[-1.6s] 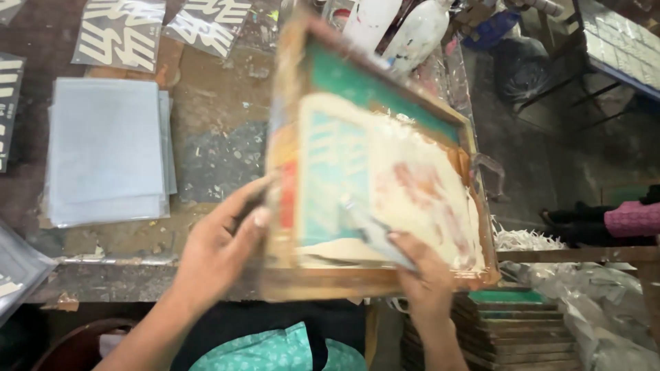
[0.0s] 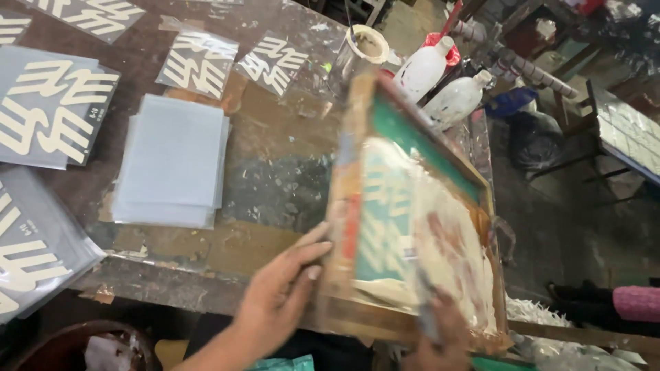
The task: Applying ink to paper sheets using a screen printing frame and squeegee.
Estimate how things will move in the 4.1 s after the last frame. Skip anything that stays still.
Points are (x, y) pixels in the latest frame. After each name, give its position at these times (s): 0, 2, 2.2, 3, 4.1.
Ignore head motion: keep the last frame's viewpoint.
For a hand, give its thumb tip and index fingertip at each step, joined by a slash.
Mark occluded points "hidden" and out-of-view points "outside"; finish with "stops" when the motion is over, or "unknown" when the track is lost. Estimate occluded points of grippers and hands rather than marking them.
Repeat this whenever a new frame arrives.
wooden screen printing frame: (412, 216) hidden hidden hidden (381, 217)
squeegee: (423, 294) hidden hidden hidden (398, 269)
clear plastic sheet: hidden (226, 217) (253, 206) (336, 211) hidden
clear plastic sheet: hidden hidden (276, 188) (253, 187) (253, 187)
left hand: (318, 274)/(321, 243) (255, 236)/(257, 202) (278, 250)/(294, 222) (362, 306)/(360, 257) (288, 242)/(269, 222)

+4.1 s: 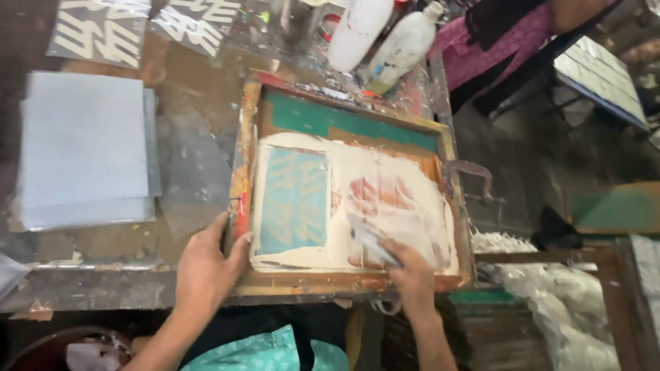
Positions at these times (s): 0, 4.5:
wooden screen printing frame: (349, 191) (431, 179)
squeegee: (373, 242) (494, 254)
left hand: (246, 234)/(221, 213) (316, 248)/(311, 197)
right hand: (389, 261)/(385, 240) (431, 305)/(429, 283)

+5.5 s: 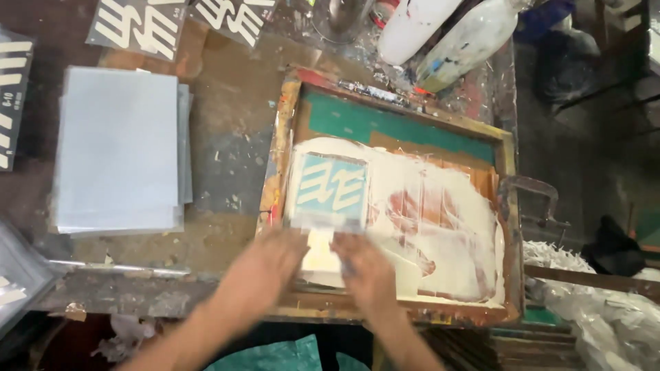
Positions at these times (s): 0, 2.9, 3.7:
wooden screen printing frame: (392, 196) (456, 211) (388, 209)
squeegee: (325, 227) (522, 339) (333, 182)
left hand: (295, 273)/(304, 244) (337, 311)/(338, 252) (316, 207)/(319, 186)
right hand: (347, 265)/(332, 243) (488, 332)/(504, 314) (347, 208)/(338, 182)

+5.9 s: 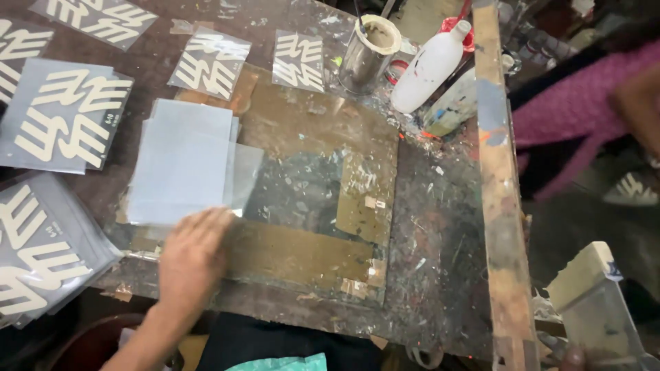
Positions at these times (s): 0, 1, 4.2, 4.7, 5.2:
wooden screen printing frame: hidden (454, 207) hidden (525, 204) (483, 196)
squeegee: hidden (525, 315) hidden (607, 316) (548, 278)
clear plastic sheet: (229, 188) (345, 212) hidden hidden hidden
clear plastic sheet: hidden hidden (224, 186) (342, 177) (344, 211)
left hand: (221, 239)/(229, 212) (360, 269)/(358, 225) (219, 235)/(223, 204) (371, 245)/(366, 204) (369, 300)/(368, 249)

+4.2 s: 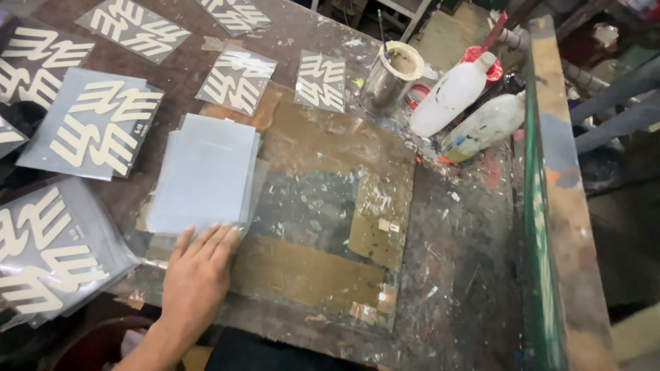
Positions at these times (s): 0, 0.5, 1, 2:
wooden screen printing frame: hidden (545, 222) (503, 219) (415, 221)
squeegee: hidden (635, 348) (574, 311) (358, 220)
clear plastic sheet: (235, 201) (355, 192) (356, 231) hidden
left hand: (229, 252)/(234, 221) (383, 264)/(378, 221) (381, 326)/(381, 272) (337, 251)/(343, 225)

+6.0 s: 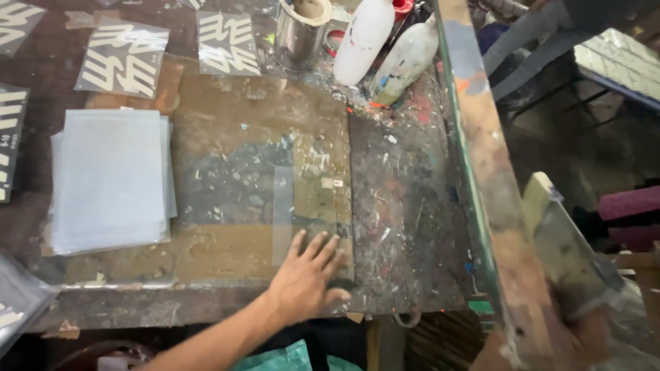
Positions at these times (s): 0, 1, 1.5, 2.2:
wooden screen printing frame: (495, 185) (365, 202) (335, 202) (326, 197)
squeegee: (562, 242) (414, 229) (389, 225) (424, 228)
left hand: (347, 297)/(340, 249) (243, 226)/(243, 206) (232, 225)/(227, 207) (238, 226)/(227, 206)
right hand: (528, 346)/(535, 341) (426, 250)/(430, 234) (423, 229)/(398, 220) (422, 250)/(431, 238)

